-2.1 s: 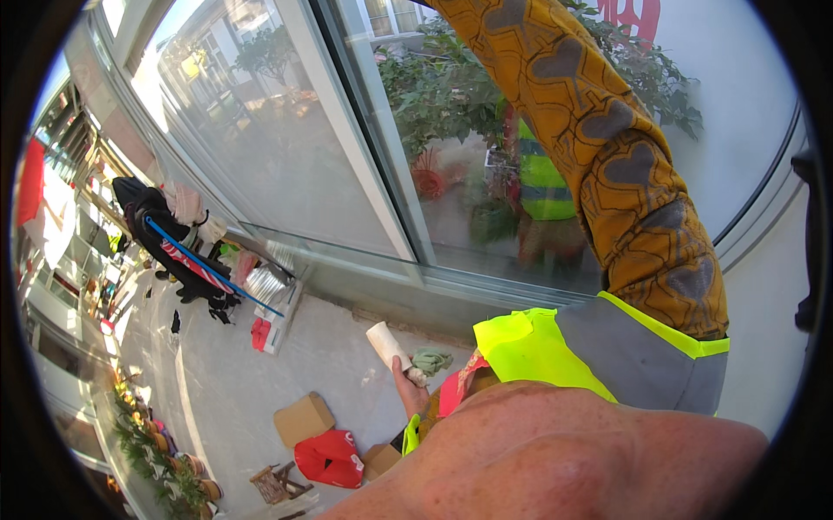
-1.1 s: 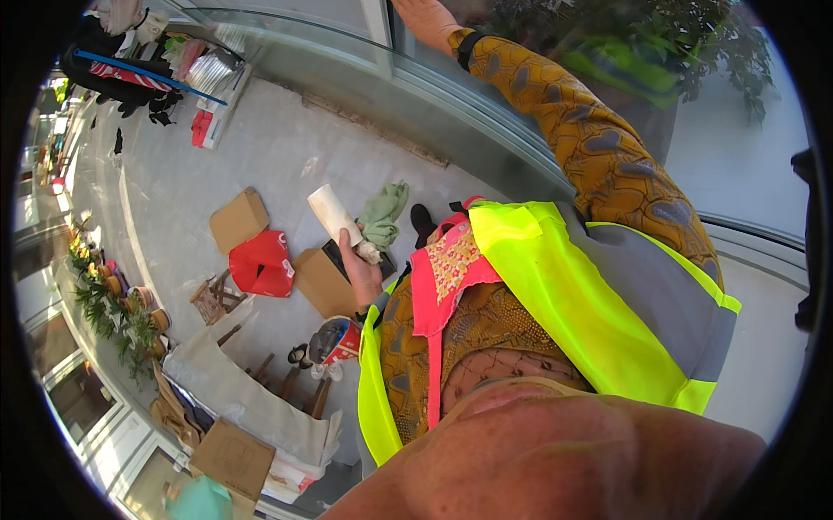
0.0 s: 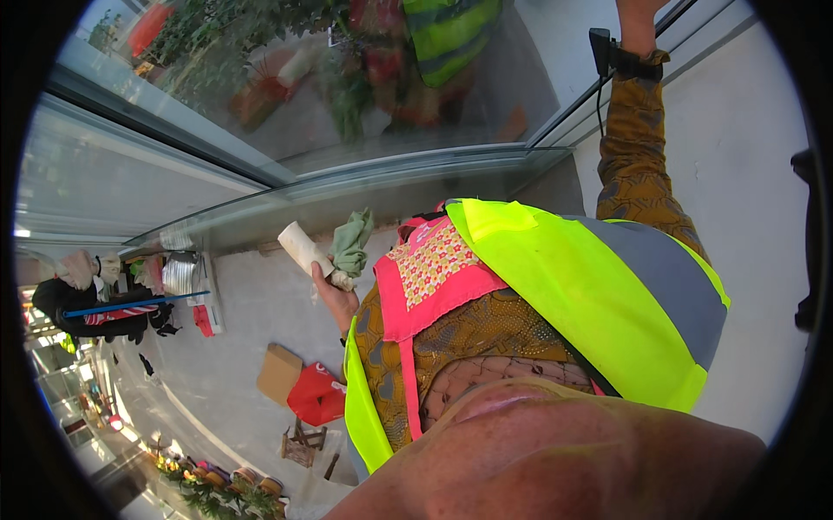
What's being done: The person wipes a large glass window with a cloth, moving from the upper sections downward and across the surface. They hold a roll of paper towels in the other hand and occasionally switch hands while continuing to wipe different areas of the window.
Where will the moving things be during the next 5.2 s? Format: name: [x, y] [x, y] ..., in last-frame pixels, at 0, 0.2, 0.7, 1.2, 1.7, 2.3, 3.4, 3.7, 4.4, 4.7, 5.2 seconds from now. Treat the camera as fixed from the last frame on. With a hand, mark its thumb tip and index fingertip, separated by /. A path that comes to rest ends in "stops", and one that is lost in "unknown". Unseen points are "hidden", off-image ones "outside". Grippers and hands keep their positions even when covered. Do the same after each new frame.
white paper towel roll: [307, 251] [307, 259] [302, 243] [301, 254] [301, 247] [302, 259] [296, 243] [320, 212] [296, 254] [311, 237] [309, 236]
green cleaning cloth: [351, 243] [357, 261] [347, 251] [356, 262] [349, 266] [350, 273] [341, 264] [367, 231] [364, 181] [366, 232] [355, 258]
left hand: [311, 267]/[329, 257] [309, 272]/[327, 265] [300, 257]/[319, 250] [302, 266]/[324, 261] [301, 263]/[322, 261] [305, 275]/[326, 268] [305, 256]/[318, 247] [328, 238]/[339, 222] [304, 267]/[318, 248] [312, 263]/[339, 241] [311, 263]/[330, 237]

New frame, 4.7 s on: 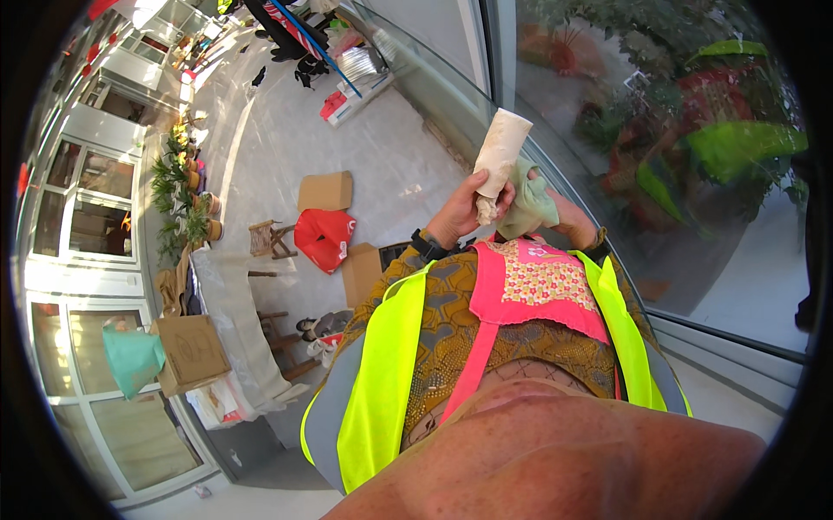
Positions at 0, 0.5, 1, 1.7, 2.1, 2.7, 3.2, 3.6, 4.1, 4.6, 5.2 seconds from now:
white paper towel roll: [500, 155] [496, 154] [467, 152] [396, 175] [406, 179] [396, 190] [387, 173] [399, 178] [407, 143] [408, 157] [406, 162]
green cleaning cloth: [528, 201] [500, 204] [507, 194] [580, 222] [587, 218] [579, 131] [567, 148] [559, 132] hidden hidden [640, 208]
left hand: [478, 167]/[509, 182] [474, 167]/[504, 172] [451, 164]/[481, 177] [386, 188]/[416, 194] [397, 192]/[425, 198] [386, 204]/[416, 207] [378, 191]/[411, 196] [387, 192]/[420, 200] [397, 159]/[427, 167] [398, 172]/[427, 178] [396, 173]/[423, 181]
right hand: [521, 198]/[508, 180] [492, 195]/[482, 170] [507, 188]/[501, 173] [594, 198]/[588, 196] [600, 202]/[596, 198] [593, 139]/[591, 120] [571, 176]/[573, 150] [568, 141]/[572, 119] unknown

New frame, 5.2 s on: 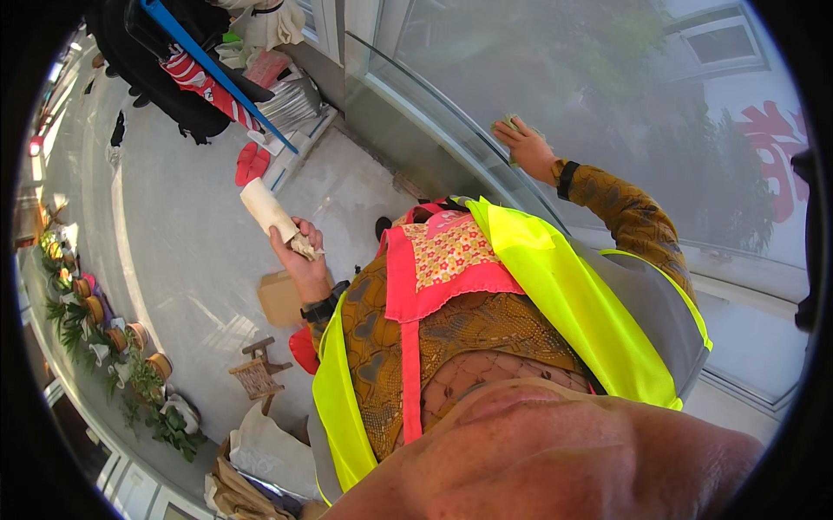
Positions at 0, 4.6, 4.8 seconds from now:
white paper towel roll: [271, 213] [284, 215] [276, 258]
left hand: [268, 229]/[295, 222] [281, 229]/[309, 226] [274, 271]/[300, 261]
right hand: [519, 155]/[513, 147] outside [409, 31]/[386, 15]

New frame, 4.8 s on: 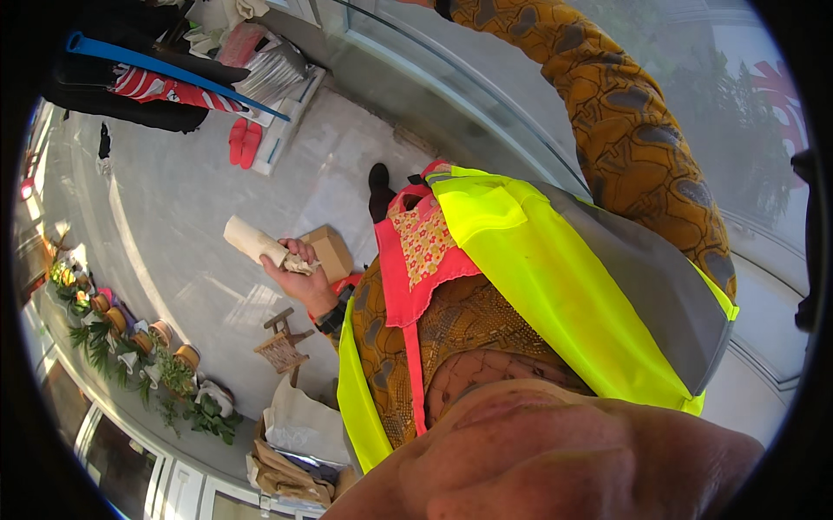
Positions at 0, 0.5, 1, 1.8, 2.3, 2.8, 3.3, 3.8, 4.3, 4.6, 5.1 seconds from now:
white paper towel roll: [258, 243] [264, 247] [261, 217] [263, 187] [271, 163] [263, 156] [253, 171] [258, 157] [358, 111] [330, 102] [406, 132]
green cleaning cloth: hidden hidden hidden [558, 150] [616, 185] [598, 165] [556, 147] [490, 158] [429, 130] [409, 136] [420, 162]
left hand: [257, 256]/[282, 242] [267, 263]/[291, 249] [261, 236]/[288, 224] [259, 202]/[287, 195] [265, 177]/[293, 178] [255, 172]/[288, 172] [246, 188]/[279, 188] [250, 176]/[284, 177] [352, 132]/[369, 120] [328, 125]/[341, 105] [397, 152]/[408, 139]
right hand: outside [410, 30]/[388, 14] [483, 87]/[476, 79] [571, 168]/[568, 161] [626, 207]/[619, 199] [615, 178]/[607, 149] [601, 149]/[563, 117] [506, 152]/[482, 126] [442, 111]/[412, 111] [451, 109]/[422, 111] [420, 140]/[403, 140]

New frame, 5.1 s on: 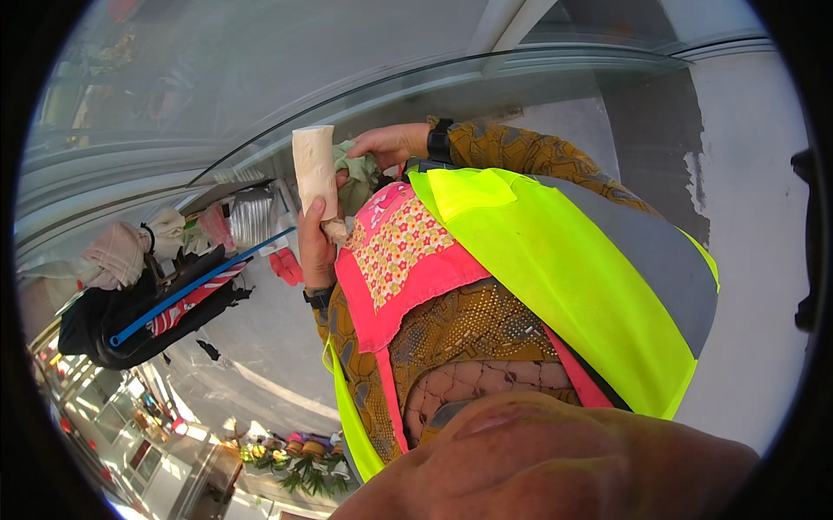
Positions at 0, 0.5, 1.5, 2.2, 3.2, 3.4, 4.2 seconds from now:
white paper towel roll: [315, 173] [285, 170] [212, 238] [133, 256] [128, 222] [129, 221] [144, 202]
green cleaning cloth: [355, 174] [437, 121] [494, 78] [505, 79] [529, 86] [536, 87] [571, 79]
sliding mesh window screen: [247, 58] [247, 58] [280, 101] [316, 54] [320, 82] [333, 83] [275, 57]
left hand: [317, 195]/[328, 172] [285, 192]/[304, 172] [218, 248]/[233, 228] [137, 254]/[142, 235] [128, 216]/[136, 202] [128, 213]/[136, 199] [145, 195]/[154, 175]
right hand: [344, 159]/[336, 170] [433, 99]/[425, 108] [496, 72]/[482, 47] [510, 74]/[495, 49] [536, 82]/[524, 56] [542, 81]/[531, 57] [577, 68]/[571, 55]

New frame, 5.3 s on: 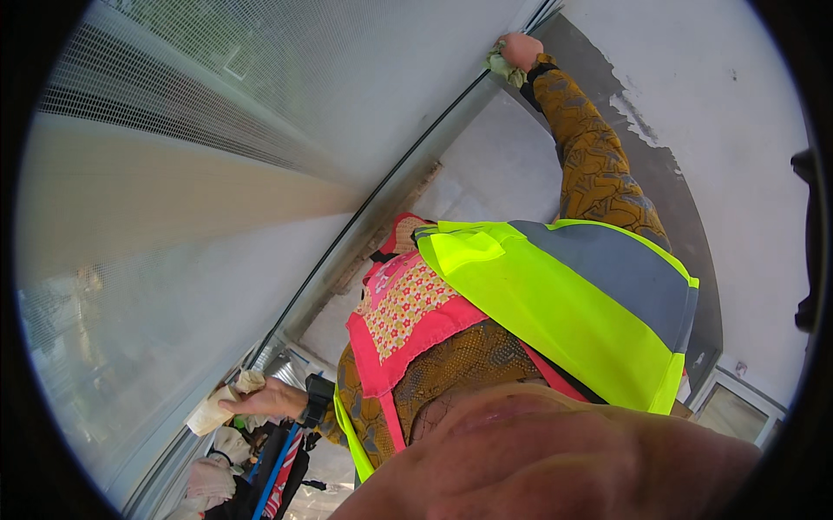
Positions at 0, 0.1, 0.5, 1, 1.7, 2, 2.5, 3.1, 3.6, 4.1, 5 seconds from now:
white paper towel roll: [216, 408] [217, 412] [226, 412] [231, 395] [240, 368] [243, 368] [247, 371] [278, 382] [269, 371] [280, 381] [235, 372]
green cleaning cloth: [505, 66] [504, 66] [502, 56] [508, 35] [556, 25] [578, 9] [453, 141] [331, 172] hidden hidden hidden
sliding mesh window screen: [286, 97] [286, 94] [239, 127] [229, 149] [358, 162] [382, 116] [361, 40] stops
left hand: [221, 404]/[217, 381] [223, 403]/[216, 383] [231, 400]/[224, 381] [230, 393]/[226, 369] [247, 368]/[239, 345] [250, 361]/[245, 340] [251, 367]/[246, 346] [281, 380]/[276, 363] [274, 368]/[270, 351] [285, 378]/[282, 361] [246, 373]/[241, 355]
right hand: [503, 49]/[495, 45] [503, 47]/[496, 44] [503, 35]/[501, 32] [505, 19]/[505, 15] [554, 6]/[562, 6] outside/[590, 1] [452, 136]/[439, 121] [339, 160]/[321, 158] unknown

